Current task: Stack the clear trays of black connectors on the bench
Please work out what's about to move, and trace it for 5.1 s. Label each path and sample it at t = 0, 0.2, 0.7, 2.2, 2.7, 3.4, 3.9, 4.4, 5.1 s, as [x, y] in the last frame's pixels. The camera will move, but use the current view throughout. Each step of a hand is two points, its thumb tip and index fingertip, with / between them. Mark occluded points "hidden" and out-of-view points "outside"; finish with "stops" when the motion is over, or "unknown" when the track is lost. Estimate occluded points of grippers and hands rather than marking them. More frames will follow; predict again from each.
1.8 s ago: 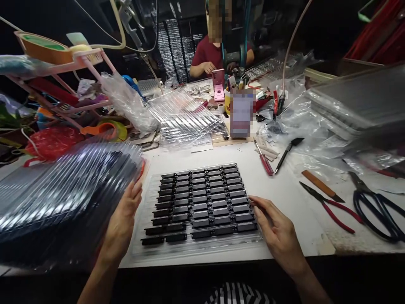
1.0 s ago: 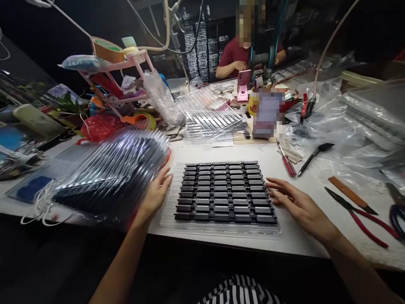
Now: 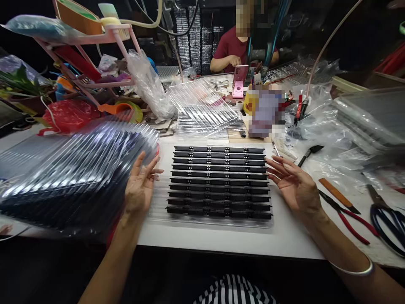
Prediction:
clear tray of black connectors: [216, 182] [217, 183] [216, 188] [221, 204] [221, 204] [221, 204] [221, 204] [221, 204] [210, 195]
empty clear ribbed tray: [89, 167] [89, 167] [89, 167] [104, 165] [109, 166] [130, 151] [133, 117] [217, 191] [212, 189]
left hand: [147, 167]/[146, 152] [147, 167]/[145, 153] [152, 164]/[160, 158] [122, 184]/[102, 174] [121, 205]/[146, 198] [110, 174]/[118, 170] [163, 207]/[164, 185] [100, 199]/[122, 183] [174, 184]/[171, 173]
right hand: [285, 165]/[275, 158] [290, 164]/[278, 157] [267, 170]/[261, 166] unknown

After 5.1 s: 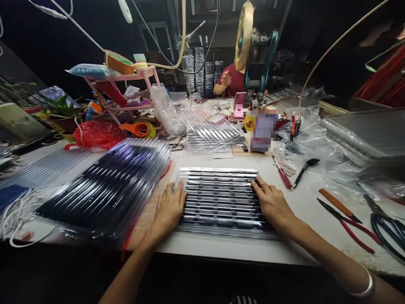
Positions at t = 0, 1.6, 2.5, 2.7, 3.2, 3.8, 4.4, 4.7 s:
clear tray of black connectors: [220, 201] [223, 210] [227, 207] stops
empty clear ribbed tray: [220, 197] [223, 206] [224, 205] [224, 205] [224, 205] [227, 206] [241, 190] [296, 146]
left hand: [187, 192]/[184, 182] [178, 183]/[174, 194] [192, 195]/[184, 181] [192, 195]/[183, 181] [177, 199]/[178, 185] [170, 214]/[175, 199] [168, 207]/[171, 191] [171, 202]/[175, 193]
right hand: [262, 192]/[250, 182] [267, 192]/[268, 188] [217, 178]/[221, 176] [214, 178]/[218, 174] [257, 200]/[258, 183] [272, 199]/[269, 188] [307, 196]/[306, 174] [338, 203]/[326, 184]

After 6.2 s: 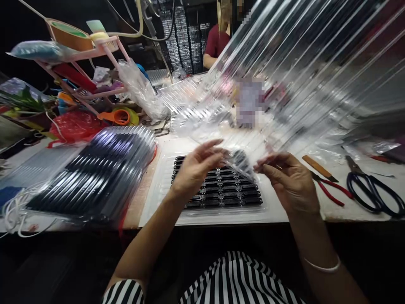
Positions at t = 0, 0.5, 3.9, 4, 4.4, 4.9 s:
empty clear ribbed tray: [304, 84] [236, 106] [216, 182] [217, 182] [216, 188] [216, 188]
left hand: [223, 155]/[223, 143] [176, 152]/[178, 150] [155, 160]/[160, 170] unknown
right hand: [263, 166]/[270, 159] [311, 131]/[311, 132] [258, 154]/[262, 165] [252, 159]/[261, 171] [230, 173]/[226, 162] [221, 190]/[212, 173]

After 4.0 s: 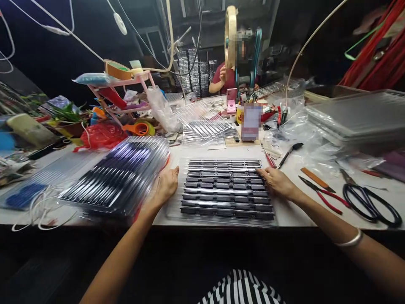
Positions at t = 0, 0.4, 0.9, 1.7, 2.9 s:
clear tray of black connectors: [224, 191] [223, 194] [223, 194] [216, 192] [353, 288]
empty clear ribbed tray: [224, 187] [223, 191] [223, 191] [217, 190] [358, 288]
right hand: [256, 167]/[264, 179] [236, 180]/[232, 170] [228, 194]/[220, 179] [252, 189]/[247, 178] outside

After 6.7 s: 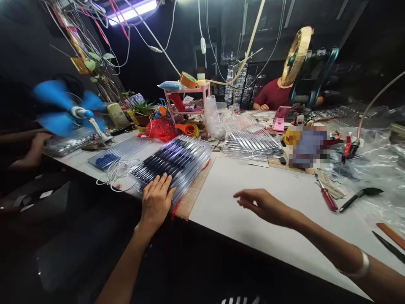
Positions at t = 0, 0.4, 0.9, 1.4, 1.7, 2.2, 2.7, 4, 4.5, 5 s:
clear tray of black connectors: [172, 164] [160, 178] [196, 197] [258, 215] [261, 212] [262, 204] [262, 204] [273, 238] [279, 242] [287, 241]
empty clear ribbed tray: [172, 161] [161, 177] [190, 196] [250, 214] [250, 214] [249, 209] [179, 134] [180, 160] stops
left hand: [175, 188]/[172, 177] [118, 201]/[111, 192] unknown
right hand: [239, 202]/[232, 200] [213, 162]/[213, 163] [246, 205]/[237, 198] [327, 232]/[320, 232] [330, 238]/[327, 220] [325, 224]/[315, 210] [333, 225]/[325, 213] [375, 284]/[367, 269] [369, 245]/[340, 236] [401, 229]/[372, 206]

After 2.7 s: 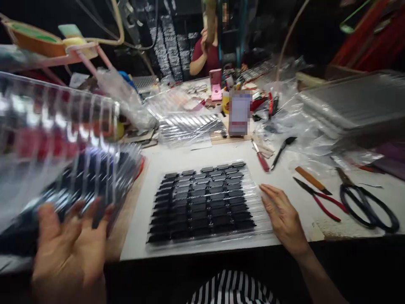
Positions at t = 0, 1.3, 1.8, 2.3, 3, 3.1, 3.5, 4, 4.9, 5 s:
clear tray of black connectors: [201, 204] [216, 244] [219, 251] [221, 256] [206, 232] [204, 233] [205, 229] [204, 226] [212, 233] [204, 232]
empty clear ribbed tray: [54, 152] [87, 186] stops
left hand: [88, 217]/[49, 205] [138, 253]/[142, 238] [143, 236]/[155, 225] [149, 240]/[154, 234] [149, 217]/[152, 199] [151, 217]/[154, 197] [153, 213]/[154, 197] [155, 213]/[155, 197] unknown
right hand: [266, 199]/[259, 187] [298, 242]/[292, 225] [290, 218]/[270, 210] [310, 201]/[288, 177] [261, 197]/[248, 186] [265, 198]/[252, 185] [263, 206]/[252, 182] [263, 210]/[253, 184] [265, 196]/[251, 189] [265, 195]/[251, 188]

